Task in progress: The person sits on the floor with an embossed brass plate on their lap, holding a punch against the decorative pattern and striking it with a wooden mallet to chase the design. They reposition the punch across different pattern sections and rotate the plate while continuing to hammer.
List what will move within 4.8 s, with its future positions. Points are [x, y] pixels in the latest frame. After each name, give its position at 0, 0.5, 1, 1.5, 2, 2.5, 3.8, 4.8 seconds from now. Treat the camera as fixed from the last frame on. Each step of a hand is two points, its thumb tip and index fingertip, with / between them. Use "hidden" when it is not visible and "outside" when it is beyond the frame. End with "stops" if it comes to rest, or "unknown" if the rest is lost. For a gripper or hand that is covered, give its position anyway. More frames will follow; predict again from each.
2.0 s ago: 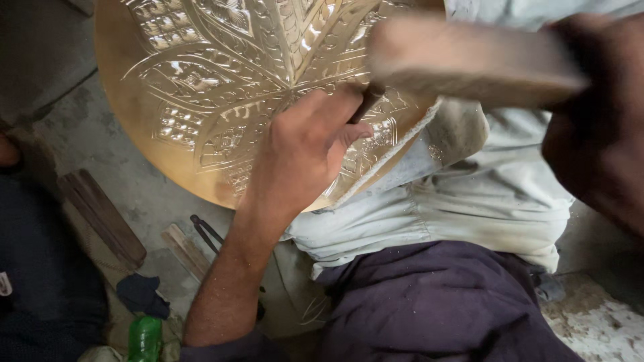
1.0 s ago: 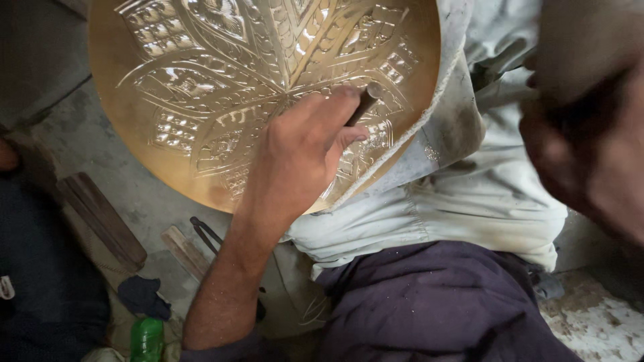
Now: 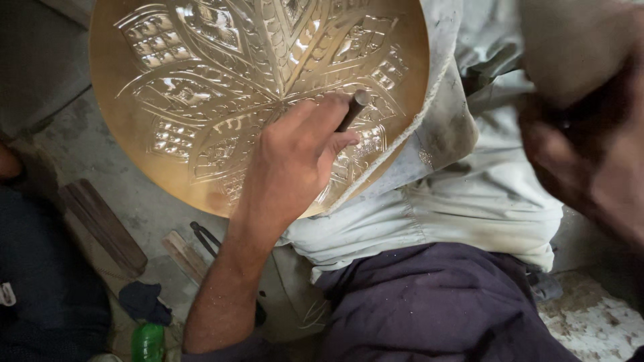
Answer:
metal punch: [351, 113] [350, 111] [350, 113] [350, 113] [349, 114] [288, 117] [332, 109] [322, 123]
wooden mallet bar: [579, 62] [518, 68] [512, 72] [513, 71] [508, 73] [586, 72] [471, 55] [410, 59]
left hand: [350, 134]/[351, 101] [358, 135]/[348, 100] [356, 133]/[352, 100] [355, 131]/[351, 99] [347, 132]/[356, 92] [318, 128]/[292, 101] [351, 125]/[326, 96] [344, 129]/[320, 108]
right hand: [536, 107]/[532, 62] [542, 102]/[530, 59] [546, 101]/[529, 46] [538, 104]/[534, 57] [527, 108]/[532, 54] [523, 140]/[562, 103] [450, 95]/[451, 19] [451, 61]/[436, 26]

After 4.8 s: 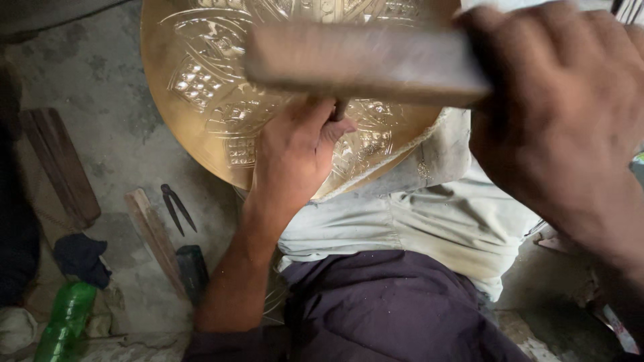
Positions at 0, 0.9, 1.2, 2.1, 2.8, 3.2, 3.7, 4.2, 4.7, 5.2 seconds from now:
metal punch: [340, 110] [332, 107] [329, 101] [321, 104] [315, 105] [319, 108] [313, 110] [307, 112] [302, 107] [179, 231]
wooden mallet bar: [443, 68] [437, 57] [466, 50] [447, 45] [443, 32] [420, 50] [415, 62] [433, 25] [400, 40] [556, 143]
left hand: [358, 122]/[342, 95] [352, 120]/[332, 101] [349, 118]/[323, 103] [345, 117]/[317, 108] [337, 118]/[315, 107] [337, 118]/[314, 109] [333, 117]/[307, 107] [330, 119]/[306, 107] [326, 116]/[302, 114] [208, 227]/[190, 229]
right hand: [477, 80]/[477, 42] [482, 67]/[469, 28] [469, 65]/outside [441, 64]/outside [441, 49]/[426, 23] [468, 62]/[451, 29] [444, 56]/[418, 15] [464, 54]/[444, 36] [450, 68]/[420, 15] [509, 180]/[556, 145]

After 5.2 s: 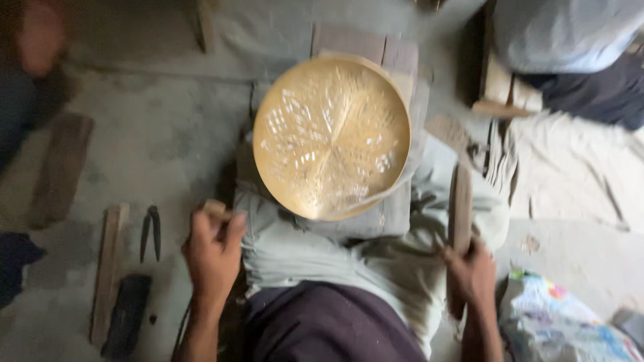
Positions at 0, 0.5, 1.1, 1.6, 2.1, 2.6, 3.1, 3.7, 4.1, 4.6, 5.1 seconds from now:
metal punch: [219, 212] [231, 218] [262, 198] [277, 170] [300, 164] [316, 160] [315, 174] [315, 172] [317, 162] [317, 163] [317, 168]
wooden mallet bar: [460, 233] [404, 278] [404, 278] [404, 278] [410, 272] [494, 189] [419, 118] [415, 118] [381, 117] [384, 124] [415, 122]
left hand: [242, 216]/[227, 214] [252, 225]/[238, 223] [282, 203]/[268, 200] [298, 175]/[284, 176] [317, 170]/[300, 157] [331, 164]/[317, 151] [330, 163]/[320, 158] [331, 164]/[320, 165] [330, 163]/[318, 157] [331, 165]/[320, 162] [331, 166]/[320, 165]
right hand: [436, 240]/[459, 227] [472, 245]/[500, 223] [435, 191]/[459, 175] [433, 210]/[452, 198] [390, 245]/[409, 220] [469, 216]/[491, 183] [408, 108]/[393, 91] [402, 110]/[388, 93] [397, 112]/[388, 93] [404, 116]/[388, 94] [394, 112]/[384, 97]

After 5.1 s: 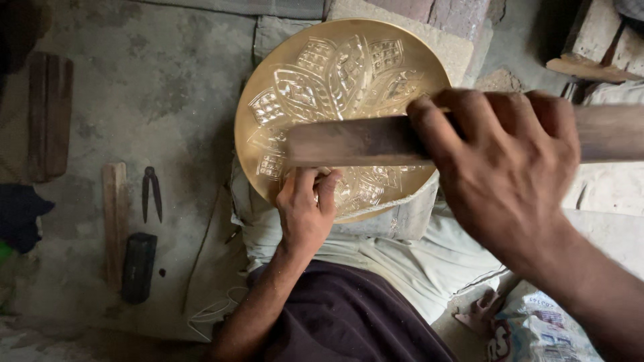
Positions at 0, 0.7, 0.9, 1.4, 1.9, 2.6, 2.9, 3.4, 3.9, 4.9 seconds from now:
metal punch: [321, 172] [320, 166] [321, 167] [322, 168] [321, 168] [319, 188] [309, 170] [346, 167] [347, 173] [344, 177]
wooden mallet bar: [463, 139] [439, 141] [404, 130] [406, 135] [422, 143] [467, 172] [450, 176] [497, 177] [495, 201] [477, 202]
left hand: [338, 172]/[325, 169] [337, 172]/[324, 166] [338, 174]/[325, 167] [337, 174]/[325, 171] [337, 174]/[326, 166] [335, 179]/[324, 170] [331, 180]/[317, 168] [355, 176]/[350, 156] [355, 179]/[353, 159] [353, 181]/[348, 162]
right hand: [434, 127]/[422, 102] [445, 127]/[432, 109] [443, 137]/[431, 108] [436, 135]/[430, 108] [446, 137]/[433, 120] [459, 167]/[445, 140] [477, 190]/[468, 153] [500, 204]/[512, 149] [487, 195]/[475, 153] [478, 198]/[472, 163]

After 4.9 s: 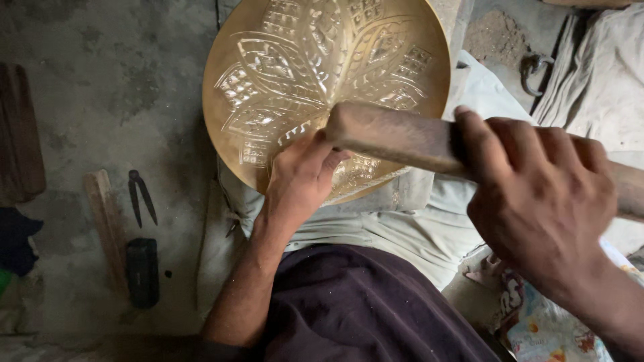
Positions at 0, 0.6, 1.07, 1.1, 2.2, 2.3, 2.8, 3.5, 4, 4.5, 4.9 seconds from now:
metal punch: [335, 150] [328, 137] hidden hidden hidden hidden hidden [320, 146] hidden hidden hidden
wooden mallet bar: [483, 157] [480, 138] [467, 147] [466, 147] [464, 146] [460, 153] [464, 153] [443, 135] [458, 154] [444, 155] [458, 156]
left hand: [346, 152]/[338, 132] [341, 145]/[330, 134] [342, 149]/[336, 126] [341, 148]/[335, 129] [332, 146]/[324, 133] [328, 149]/[320, 130] [327, 149]/[319, 133] [328, 151]/[317, 132] [326, 153]/[317, 135] [322, 155]/[310, 137] [316, 158]/[308, 149]
right hand: [484, 153]/[475, 114] [509, 160]/[508, 95] [480, 145]/[468, 106] [480, 146]/[469, 104] [477, 148]/[464, 101] [474, 152]/[463, 109] [469, 148]/[458, 109] [464, 141]/[455, 91] [461, 150]/[451, 110] [457, 146]/[441, 112] [473, 145]/[465, 108]

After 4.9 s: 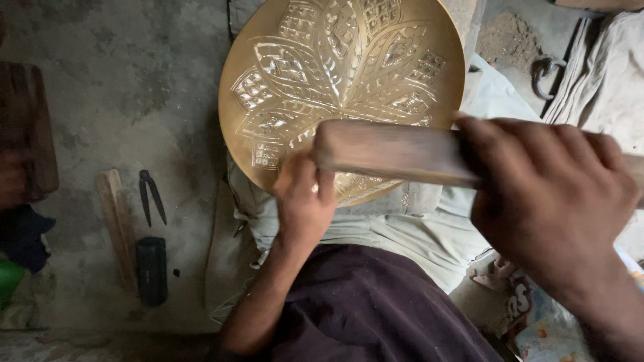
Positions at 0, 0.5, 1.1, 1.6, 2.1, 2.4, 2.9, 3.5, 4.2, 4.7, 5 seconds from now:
metal punch: hidden [208, 132] [285, 209] [246, 206] [234, 204] [224, 195] [192, 175] [197, 172] [328, 49] [377, 22] hidden
wooden mallet bar: [473, 161] [521, 217] [513, 215] [510, 217] [509, 217] [505, 217] [505, 215] [507, 214] [526, 181] [625, 43] [610, 42]
left hand: [328, 161]/[320, 152] [239, 147]/[221, 143] [290, 200]/[281, 189] [263, 207]/[252, 196] [253, 204]/[240, 194] [243, 196]/[232, 186] [216, 175]/[198, 163] [222, 174]/[200, 162] [354, 66]/[342, 48] [392, 41]/[378, 7] [395, 46]/[388, 9]
right hand: [488, 150]/[482, 114] [492, 218]/[512, 206] [487, 218]/[514, 203] [484, 220]/[511, 207] [482, 217]/[512, 204] [481, 216]/[509, 205] [482, 211]/[514, 196] [485, 209]/[517, 194] [500, 191]/[525, 169] [635, 51]/outside [609, 25]/outside

